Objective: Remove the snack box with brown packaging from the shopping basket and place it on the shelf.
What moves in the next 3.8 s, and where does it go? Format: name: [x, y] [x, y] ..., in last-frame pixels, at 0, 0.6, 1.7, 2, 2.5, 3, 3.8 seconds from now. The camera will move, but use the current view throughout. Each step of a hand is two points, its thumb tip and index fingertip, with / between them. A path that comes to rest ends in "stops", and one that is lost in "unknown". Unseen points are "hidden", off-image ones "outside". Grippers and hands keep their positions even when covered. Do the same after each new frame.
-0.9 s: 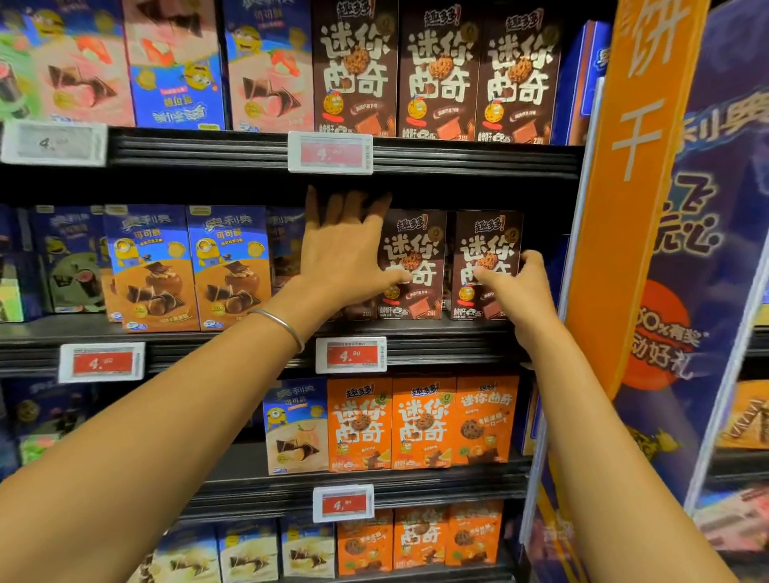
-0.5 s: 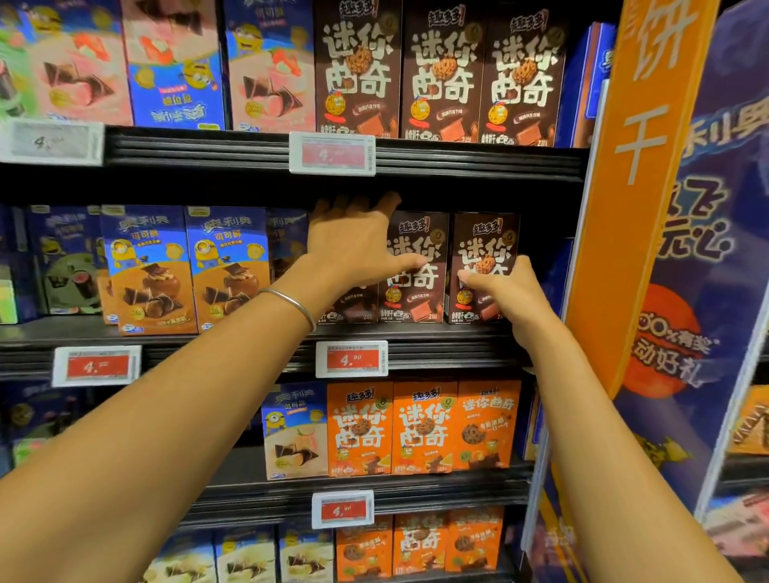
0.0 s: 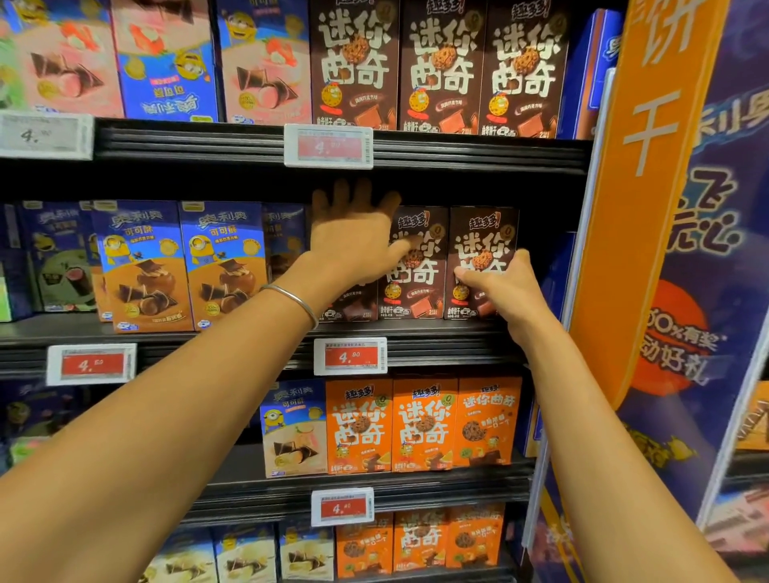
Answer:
left hand: [411, 239]/[393, 195] [421, 242]/[393, 195] [421, 248]/[388, 195] [427, 244]/[391, 196] [421, 227]/[372, 181] [367, 277]/[296, 237] [358, 283]/[302, 240]
right hand: [457, 271]/[492, 255] [457, 273]/[492, 255] [454, 261]/[481, 260] [459, 262]/[479, 257] [480, 245]/[501, 249] [469, 246]/[492, 249] [494, 241]/[503, 249]

